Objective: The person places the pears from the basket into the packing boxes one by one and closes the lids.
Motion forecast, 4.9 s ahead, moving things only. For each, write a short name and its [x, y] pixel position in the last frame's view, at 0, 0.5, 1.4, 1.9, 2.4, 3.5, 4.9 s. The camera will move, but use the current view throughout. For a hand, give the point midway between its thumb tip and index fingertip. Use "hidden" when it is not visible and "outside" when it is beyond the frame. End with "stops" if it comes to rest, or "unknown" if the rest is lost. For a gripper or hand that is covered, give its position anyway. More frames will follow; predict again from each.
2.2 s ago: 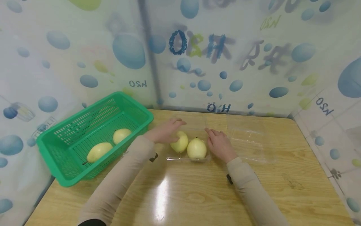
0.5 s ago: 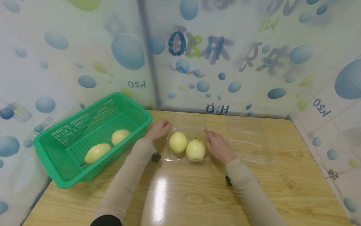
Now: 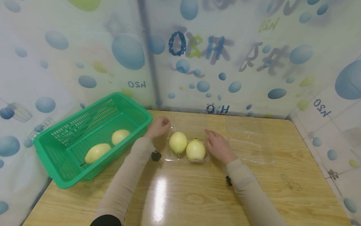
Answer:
left hand: [167, 123] [167, 123] [167, 122] [167, 119] [167, 117] [166, 114] [168, 119]
right hand: [203, 134] [206, 131] [205, 120] [206, 119] [207, 118] [209, 112] [211, 121]

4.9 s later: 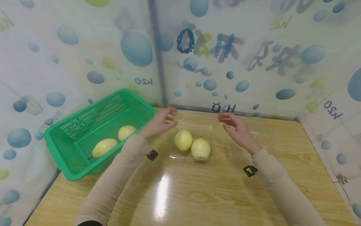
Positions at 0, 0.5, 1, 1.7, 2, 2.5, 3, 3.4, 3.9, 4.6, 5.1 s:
left hand: [174, 117] [173, 120] [173, 124] [173, 132] [174, 134] [175, 137] [173, 142] stops
right hand: [218, 120] [217, 123] [217, 128] [216, 140] [216, 142] [215, 148] [214, 154] [212, 155] [209, 153] [208, 154] [213, 149]

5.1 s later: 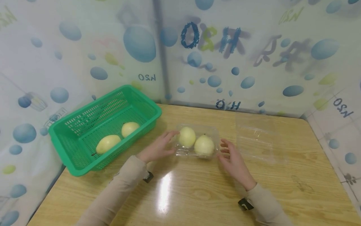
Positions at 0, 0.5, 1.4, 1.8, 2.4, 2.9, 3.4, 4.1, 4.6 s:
right hand: [216, 147] [217, 148] [217, 150] [217, 151] [219, 149] [221, 149] [222, 150] [224, 152] [230, 153]

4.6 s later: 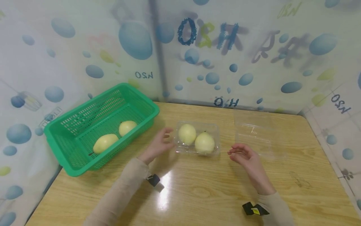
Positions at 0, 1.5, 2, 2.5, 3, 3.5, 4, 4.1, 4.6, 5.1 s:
clear plastic clamshell box with two pears: [197, 138] [198, 135] [199, 129] [199, 127] [199, 124] [198, 119] [197, 115] [197, 115] [196, 110] [195, 108]
empty clear plastic clamshell box: [257, 135] [256, 137] [256, 137] [256, 137] [257, 137] [255, 137] [250, 138] [249, 138] [245, 140] [239, 143]
left hand: [172, 138] [188, 137] [189, 131] [190, 129] [189, 125] [189, 119] [188, 116] [188, 115] [188, 110] [186, 107]
right hand: [228, 151] [266, 146] [274, 145] [279, 142] [277, 140] [275, 141] [270, 141] [269, 142] [265, 144] [259, 146]

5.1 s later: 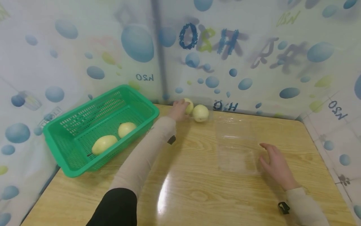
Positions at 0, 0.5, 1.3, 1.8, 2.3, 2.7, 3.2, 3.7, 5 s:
empty clear plastic clamshell box: [238, 146] [233, 150] [226, 155] [224, 155] [222, 155] [220, 156] [219, 156] [215, 157] [214, 156]
left hand: [186, 109] [184, 109] [180, 111] [178, 114] [175, 115] [174, 113] [159, 108] [142, 104] [126, 127]
right hand: [258, 150] [252, 154] [246, 160] [243, 159] [242, 159] [240, 160] [239, 159] [234, 160] [231, 159]

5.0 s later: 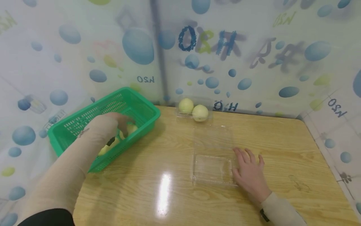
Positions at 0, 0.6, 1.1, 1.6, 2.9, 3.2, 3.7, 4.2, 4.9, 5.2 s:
yellow pear: [130, 131] [129, 130] [128, 129] [127, 126] [141, 117] [148, 120] [159, 124] [168, 129] [186, 142] [194, 148]

